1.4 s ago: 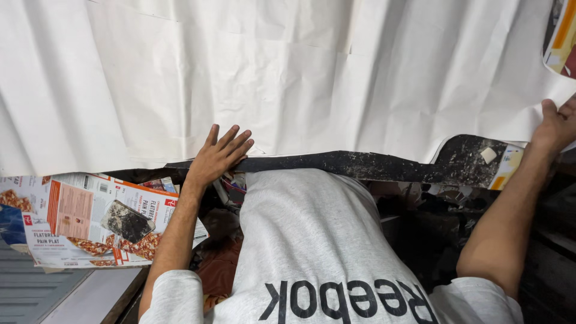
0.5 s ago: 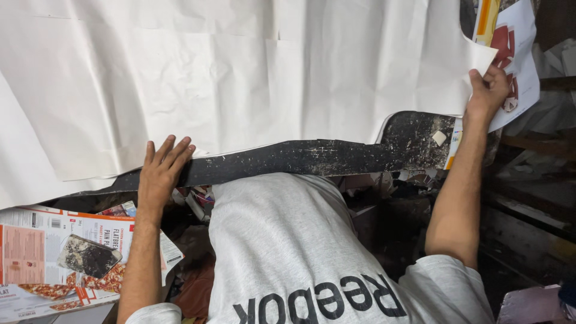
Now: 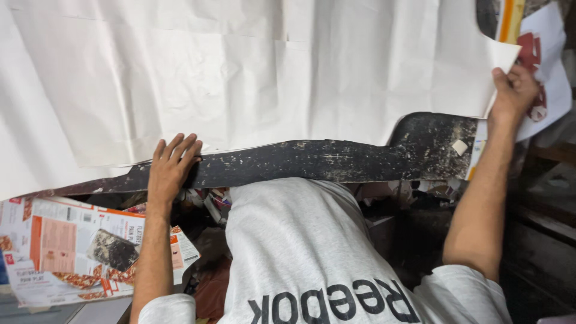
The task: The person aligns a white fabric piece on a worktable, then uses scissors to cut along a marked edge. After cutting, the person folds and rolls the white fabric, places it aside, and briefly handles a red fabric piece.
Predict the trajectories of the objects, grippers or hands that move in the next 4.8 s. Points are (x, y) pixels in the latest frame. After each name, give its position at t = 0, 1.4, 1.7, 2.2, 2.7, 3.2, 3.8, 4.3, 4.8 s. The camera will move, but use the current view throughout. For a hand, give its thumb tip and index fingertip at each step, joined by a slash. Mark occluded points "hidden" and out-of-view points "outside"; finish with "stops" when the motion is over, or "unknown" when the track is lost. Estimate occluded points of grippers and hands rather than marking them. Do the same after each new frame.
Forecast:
white fabric pattern piece: (252, 63) (232, 83) (225, 84) (241, 80) (240, 88) (244, 84) (235, 79) (233, 77) (229, 85)
left hand: (198, 161)/(200, 142) (162, 174)/(161, 162) (190, 140)/(187, 118) (251, 92)/(235, 68) (279, 89)/(273, 62) (277, 83)/(268, 52) (260, 84)/(257, 57) (250, 86)/(247, 58) (271, 70)/(267, 44)
right hand: (495, 67)/(503, 60) (450, 105)/(453, 98) (435, 113)/(438, 101) (433, 127)/(440, 112) (364, 101)/(382, 78) (365, 100)/(382, 82) (365, 93)/(381, 71) (364, 91)/(380, 66) (356, 87)/(378, 63)

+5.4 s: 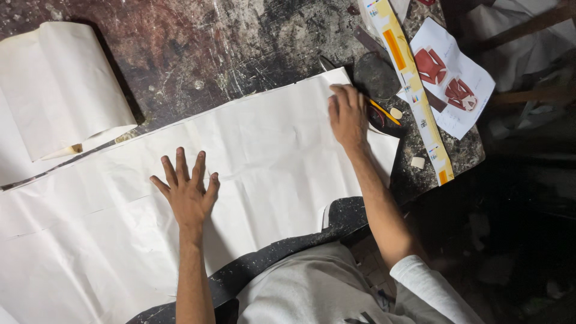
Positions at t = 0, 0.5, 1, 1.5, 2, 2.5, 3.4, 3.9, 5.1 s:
white fabric pattern piece: (189, 200) (189, 199) (187, 197) (182, 196) (186, 198) (188, 196) (164, 209) (167, 211) (185, 203)
red-handled scissors: (365, 101) (355, 89) (361, 65) (367, 73) stops
left hand: (215, 175)/(203, 155) (215, 175)/(202, 156) (214, 174)/(201, 154) (214, 173)/(201, 154) (218, 172)/(204, 152) (220, 172)/(207, 150) (196, 185)/(185, 165) (199, 186)/(188, 165) (207, 194)/(206, 178)
right hand: (329, 99)/(333, 86) (356, 106)/(357, 85) (358, 68)/(364, 52) (307, 123)/(314, 95) (314, 116)/(328, 86) (340, 92)/(345, 74) (322, 107)/(327, 95) (328, 110)/(330, 95) (335, 106)/(326, 96)

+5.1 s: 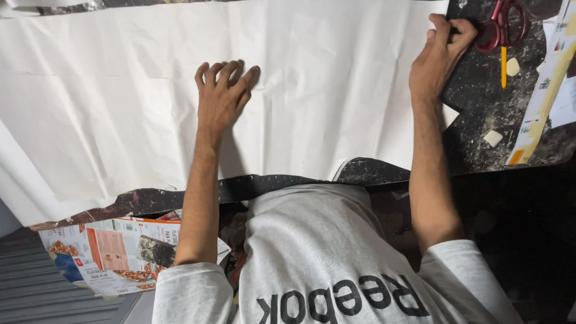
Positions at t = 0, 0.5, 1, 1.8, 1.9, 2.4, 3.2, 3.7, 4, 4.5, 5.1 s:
white fabric pattern piece: (225, 92) (229, 88) (230, 88) (229, 86) (228, 89) (228, 86) (224, 83) (221, 85) (228, 79) (234, 84) (231, 88)
left hand: (249, 90)/(255, 72) (272, 105)/(261, 76) (274, 107)/(269, 84) (355, 127)/(366, 106) (354, 127)/(366, 106) (354, 126)/(367, 105) (355, 127)/(368, 106) (401, 87)/(412, 53) (394, 94)/(412, 44) (377, 96)/(406, 30) (377, 96)/(412, 28)
right hand: (433, 36)/(432, 17) (434, 12)/outside (418, 24)/(420, 7) (416, 111)/(432, 98) (411, 137)/(426, 138) (421, 119)/(428, 108) (426, 114)/(443, 106) (420, 116)/(438, 107) (415, 121)/(434, 111) stops

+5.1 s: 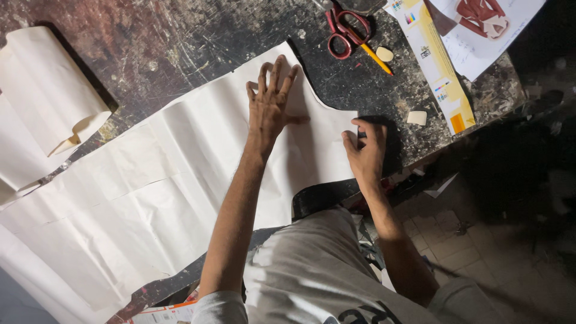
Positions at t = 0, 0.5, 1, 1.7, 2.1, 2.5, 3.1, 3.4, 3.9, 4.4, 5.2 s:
white fabric pattern piece: (167, 184) (175, 185) (180, 179) (168, 187) (178, 181) (182, 177) (180, 173) (184, 168) (181, 173) (186, 171) (180, 178)
left hand: (304, 129)/(296, 68) (303, 121)/(290, 71) (231, 130)/(212, 111) (234, 126)/(213, 106) (235, 126)/(226, 116) (273, 177)/(244, 128) (293, 189)/(292, 165) (295, 184)/(300, 160) (297, 189)/(302, 165) (299, 192)/(303, 168) (190, 211)/(181, 199)
right hand: (344, 136)/(353, 121) (345, 136)/(354, 120) (346, 135)/(356, 120) (347, 135)/(357, 120) (351, 131)/(361, 117) (352, 128)/(366, 115) (354, 122)/(353, 113) (362, 120)/(356, 110) (343, 140)/(353, 118) (358, 147)/(354, 120) (302, 189)/(303, 149)

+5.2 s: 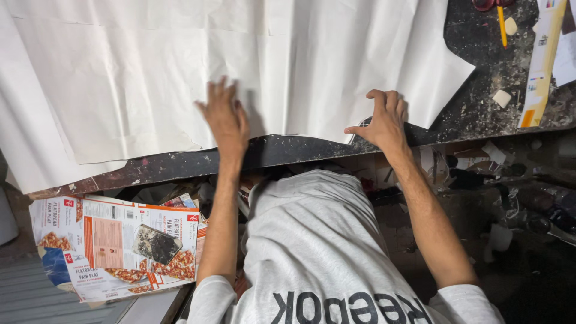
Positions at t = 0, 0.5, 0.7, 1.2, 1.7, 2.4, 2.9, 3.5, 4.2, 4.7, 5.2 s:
white fabric pattern piece: (243, 61) (234, 70) (235, 69) (234, 67) (231, 65) (232, 56) (233, 62) (236, 75) (227, 69) (237, 71) (235, 72)
left hand: (237, 101)/(235, 83) (205, 100)/(188, 81) (206, 100)/(190, 80) (300, 112)/(304, 92) (301, 117)/(302, 91) (305, 123)/(302, 91) (324, 60)/(327, 26) (327, 47)/(326, 13) (317, 34)/(314, 3) (210, 28)/(191, 1) (138, 27)/(111, 12)
right hand: (347, 134)/(371, 95) (352, 134)/(374, 96) (352, 133)/(374, 95) (352, 132)/(375, 94) (351, 134)/(373, 97) (350, 145)/(374, 97) (349, 147)/(360, 100) (348, 159)/(359, 109) (316, 20)/outside (308, 33)/(319, 4) (308, 31)/(320, 2)

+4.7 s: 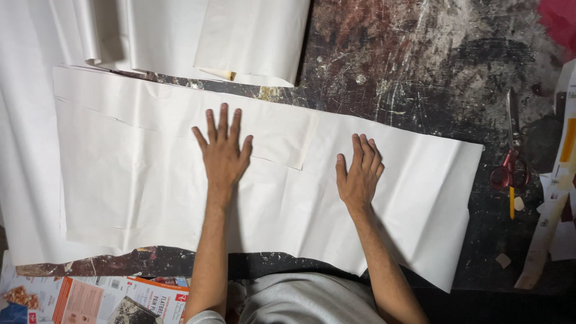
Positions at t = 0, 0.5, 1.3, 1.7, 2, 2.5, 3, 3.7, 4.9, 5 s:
white fabric pattern piece: (265, 180) (263, 180) (253, 179) (252, 193) (258, 197) (270, 206) (288, 223) (301, 223) (310, 222) (310, 222)
red-handled scissors: (513, 150) (513, 150) (513, 150) (498, 134) (490, 132) (491, 139) (493, 141) (461, 136) (423, 149) (422, 148)
left hand: (249, 136)/(236, 110) (179, 122)/(155, 103) (327, 215)/(327, 185) (388, 188)/(382, 168) (426, 151)/(407, 133) (433, 181)/(417, 161) (443, 208)/(433, 194) (446, 206)/(435, 193) (453, 205)/(436, 187) (454, 204)/(435, 184)
right hand: (339, 157)/(355, 137) (339, 155)/(356, 136) (384, 175)/(389, 161) (485, 157)/(498, 140) (489, 151)/(513, 138) (494, 161)/(518, 143) (488, 163)/(502, 157) (474, 159)/(466, 154) (444, 161)/(432, 163) (443, 160)/(432, 162)

